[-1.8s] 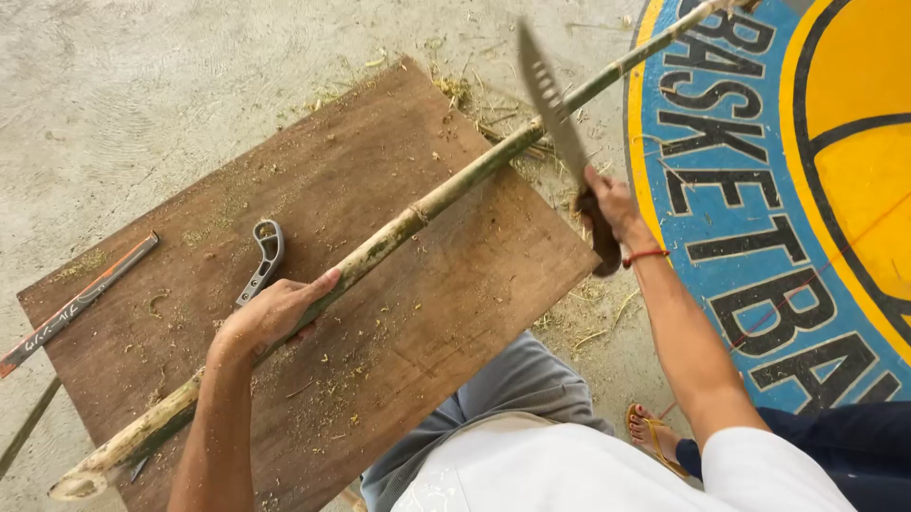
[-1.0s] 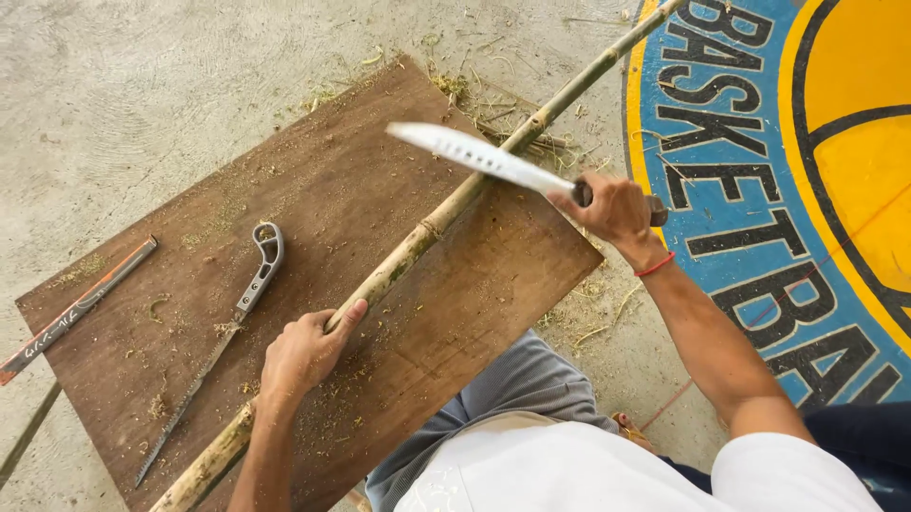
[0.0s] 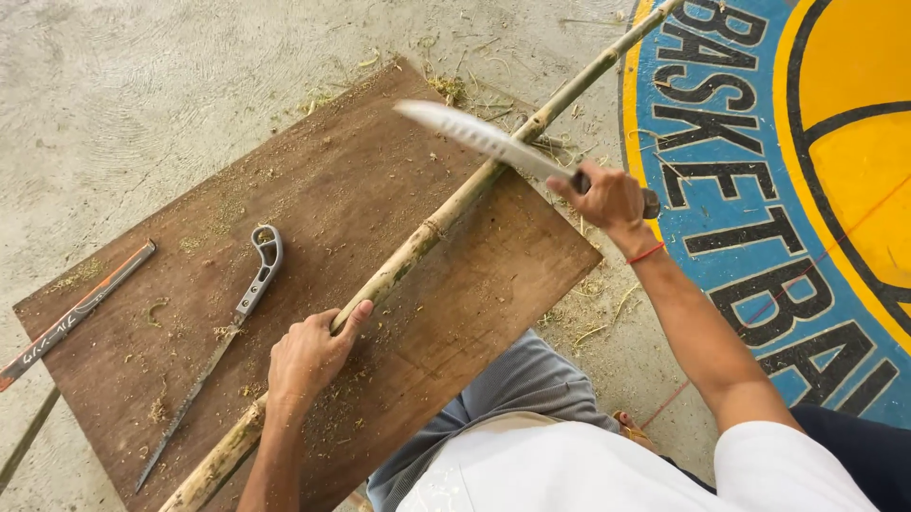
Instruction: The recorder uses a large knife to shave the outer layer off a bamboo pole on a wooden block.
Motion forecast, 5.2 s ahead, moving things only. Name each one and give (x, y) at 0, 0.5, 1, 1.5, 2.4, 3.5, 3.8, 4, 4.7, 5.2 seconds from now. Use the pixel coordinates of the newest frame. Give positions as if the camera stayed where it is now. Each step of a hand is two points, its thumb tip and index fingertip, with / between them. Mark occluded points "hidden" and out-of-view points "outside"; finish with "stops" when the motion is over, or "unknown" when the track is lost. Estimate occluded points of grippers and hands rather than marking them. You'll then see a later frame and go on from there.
large knife with perforated blade: (527, 159) (533, 158) (537, 148) (556, 133) (573, 120) (572, 133) (571, 131) (557, 144) (563, 138) (521, 203)
bamboo pole: (430, 230) (430, 233) (430, 233) (430, 235) (431, 232) (425, 231) (429, 221) (429, 218) (443, 198) (480, 173)
left hand: (369, 308)/(350, 335) (368, 311)/(351, 341) (370, 310)/(350, 336) (368, 312)/(350, 339) (369, 312)/(350, 344) (377, 331)/(336, 314) (361, 319)/(337, 322) (354, 312)/(337, 312) (359, 292)/(340, 296) (407, 256)/(383, 259)
right hand: (553, 185)/(584, 191) (558, 187)/(585, 191) (558, 180)/(587, 186) (571, 164)/(601, 181) (590, 138)/(582, 165) (590, 156)/(581, 179) (587, 153)/(580, 177) (578, 163)/(576, 187) (592, 159)/(586, 180) (554, 207)/(571, 202)

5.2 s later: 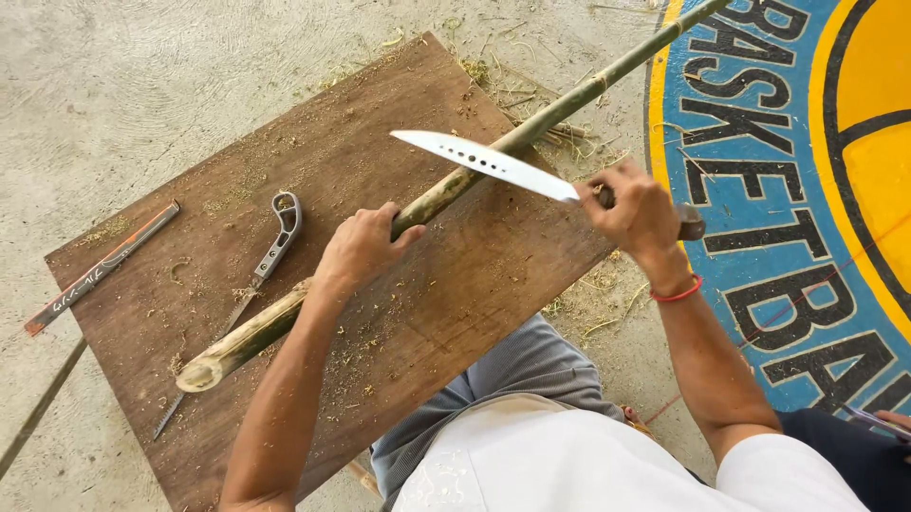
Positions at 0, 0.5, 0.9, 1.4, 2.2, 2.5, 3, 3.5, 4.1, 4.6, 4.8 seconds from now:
large knife with perforated blade: (541, 182) (534, 162) (534, 154) (474, 201) (486, 189) (471, 204) (529, 143) (522, 147) (512, 160) (476, 217) (533, 154)
bamboo pole: (501, 149) (488, 158) (499, 164) (493, 159) (493, 153) (490, 152) (489, 155) (486, 162) (482, 169) (491, 161) (490, 165)
left hand: (423, 229)/(399, 232) (435, 229)/(403, 236) (427, 245)/(395, 243) (422, 245)/(390, 256) (424, 244)/(394, 254) (423, 244)/(396, 252) (426, 247)/(392, 250) (418, 255)/(390, 255) (414, 266)/(383, 266) (404, 272)/(379, 259) (406, 275)/(381, 254)
right hand: (574, 187)/(592, 184) (543, 200)/(583, 195) (549, 180)/(578, 181) (501, 227)/(534, 208) (513, 216)/(543, 210) (507, 228)/(534, 218) (542, 171)/(579, 181) (540, 171)/(578, 168) (536, 187)/(578, 194) (514, 241)/(549, 225) (547, 182)/(590, 189)

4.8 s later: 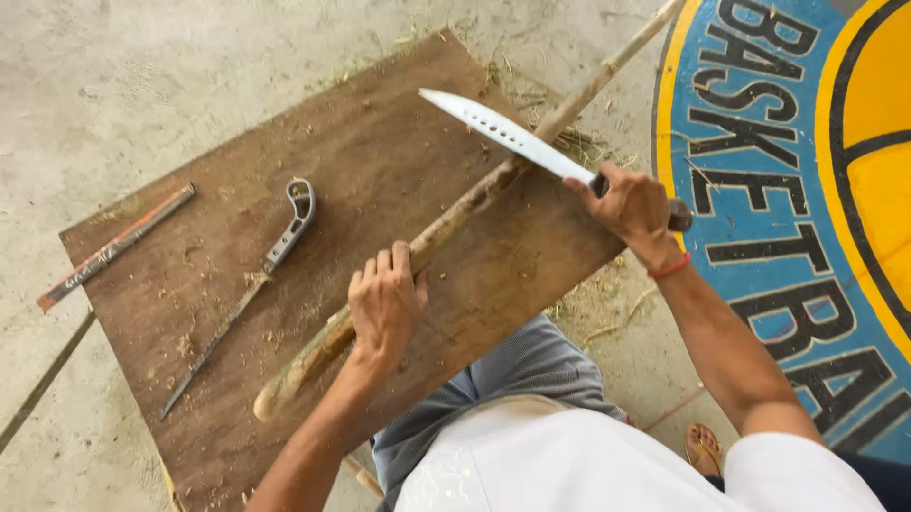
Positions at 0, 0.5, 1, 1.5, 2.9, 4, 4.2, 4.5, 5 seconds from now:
large knife with perforated blade: (552, 159) (493, 222) (517, 198) (536, 178) (585, 146) (548, 171) (541, 186) (553, 172) (551, 181)
bamboo pole: (511, 168) (521, 165) (519, 162) (517, 165) (511, 161) (499, 168) (494, 169) (500, 155) (495, 155)
left hand: (424, 273)/(400, 250) (429, 267)/(401, 250) (421, 266)/(394, 243) (427, 268)/(397, 257) (411, 274)/(374, 283) (408, 268)/(374, 281) (406, 262)/(372, 285) (391, 249)/(370, 283) (381, 239)/(360, 267)
right hand: (566, 187)/(606, 196) (533, 245)/(563, 235) (543, 229)/(579, 227) (562, 208)/(596, 209) (611, 159)/(599, 180) (578, 189)/(571, 223) (579, 190)/(569, 221) stops

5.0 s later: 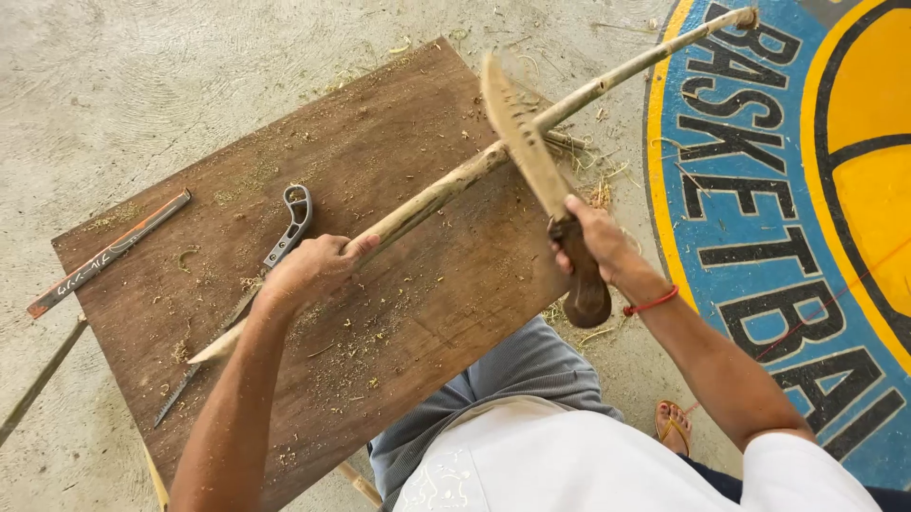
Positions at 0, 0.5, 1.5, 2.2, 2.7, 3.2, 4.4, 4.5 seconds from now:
large knife with perforated blade: (545, 182) (540, 179) (467, 208) (474, 214) (552, 159) (496, 196) (540, 158) (507, 192)
left hand: (376, 240)/(355, 269) (361, 229)/(343, 274) (366, 238)/(357, 284) (369, 240)/(364, 285) (369, 245)/(357, 280) (377, 245)/(363, 271) (379, 254)/(363, 272) (380, 257)/(361, 274)
right hand: (575, 189)/(563, 216) (574, 192)/(560, 217) (496, 237)/(519, 216) (507, 242)/(536, 240) (564, 184)/(589, 203) (525, 228)/(554, 235) (548, 197)/(571, 204) (538, 209)/(565, 211)

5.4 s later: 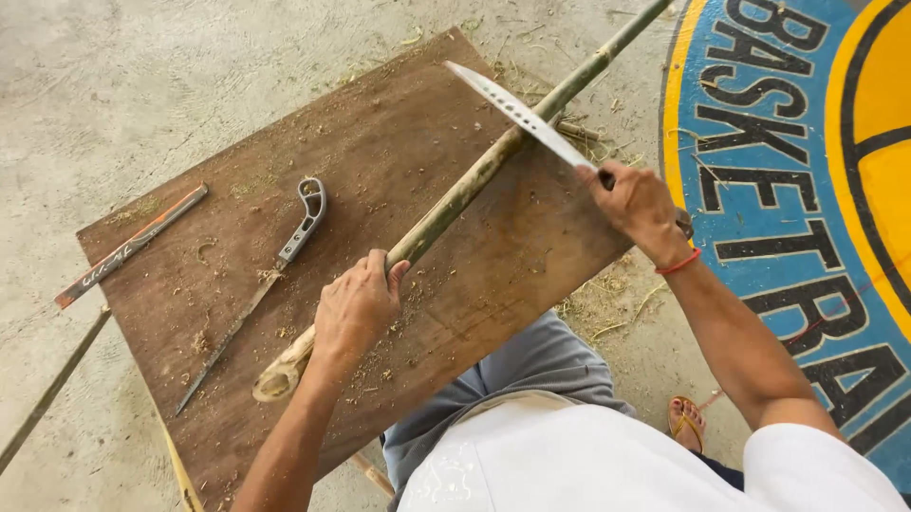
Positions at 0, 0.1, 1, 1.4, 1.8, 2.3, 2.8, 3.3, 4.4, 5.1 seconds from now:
large knife with perforated blade: (567, 151) (524, 190) (558, 159) (511, 192) (512, 194) (543, 162) (557, 147) (546, 166) (536, 167) (522, 189)
left hand: (401, 262)/(380, 273) (406, 265)/(384, 275) (415, 271)/(388, 270) (416, 273)/(388, 262) (412, 259)/(388, 259) (411, 282)/(386, 270) (404, 281)/(382, 259) (408, 273)/(387, 260) (408, 277)/(394, 260) (411, 280)/(389, 256)
right hand: (571, 190)/(596, 204) (558, 206)/(587, 211) (573, 180)/(598, 195) (543, 213)/(573, 220) (546, 218)/(574, 219) (557, 199)/(576, 210) (572, 171)/(597, 183) (556, 199)/(578, 215) (560, 190)/(582, 205) (548, 221)/(568, 222)

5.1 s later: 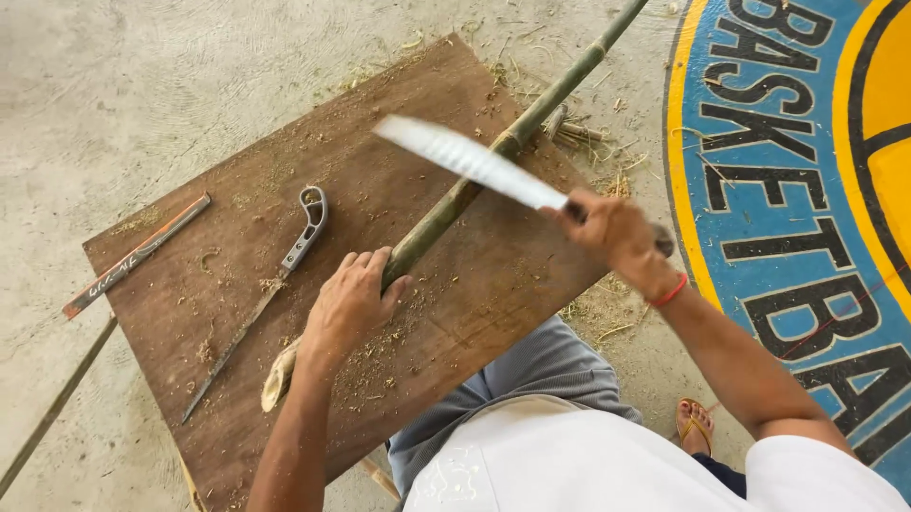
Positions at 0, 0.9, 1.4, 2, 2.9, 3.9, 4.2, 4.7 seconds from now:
large knife with perforated blade: (521, 186) (512, 204) (564, 159) (512, 199) (557, 159) (515, 212) (516, 207) (579, 153)
left hand: (410, 280)/(388, 256) (410, 278)/(386, 246) (407, 274)/(378, 249) (409, 280)/(376, 271) (408, 280)/(376, 267) (415, 291)/(377, 289) (415, 287)/(378, 284) (414, 287)/(378, 281)
right hand: (547, 219)/(568, 219) (555, 227)/(576, 218) (579, 185)/(605, 198) (548, 220)/(571, 215) (566, 204)/(593, 209) (546, 239)/(569, 234) (555, 228)/(582, 226) (587, 187)/(616, 203)

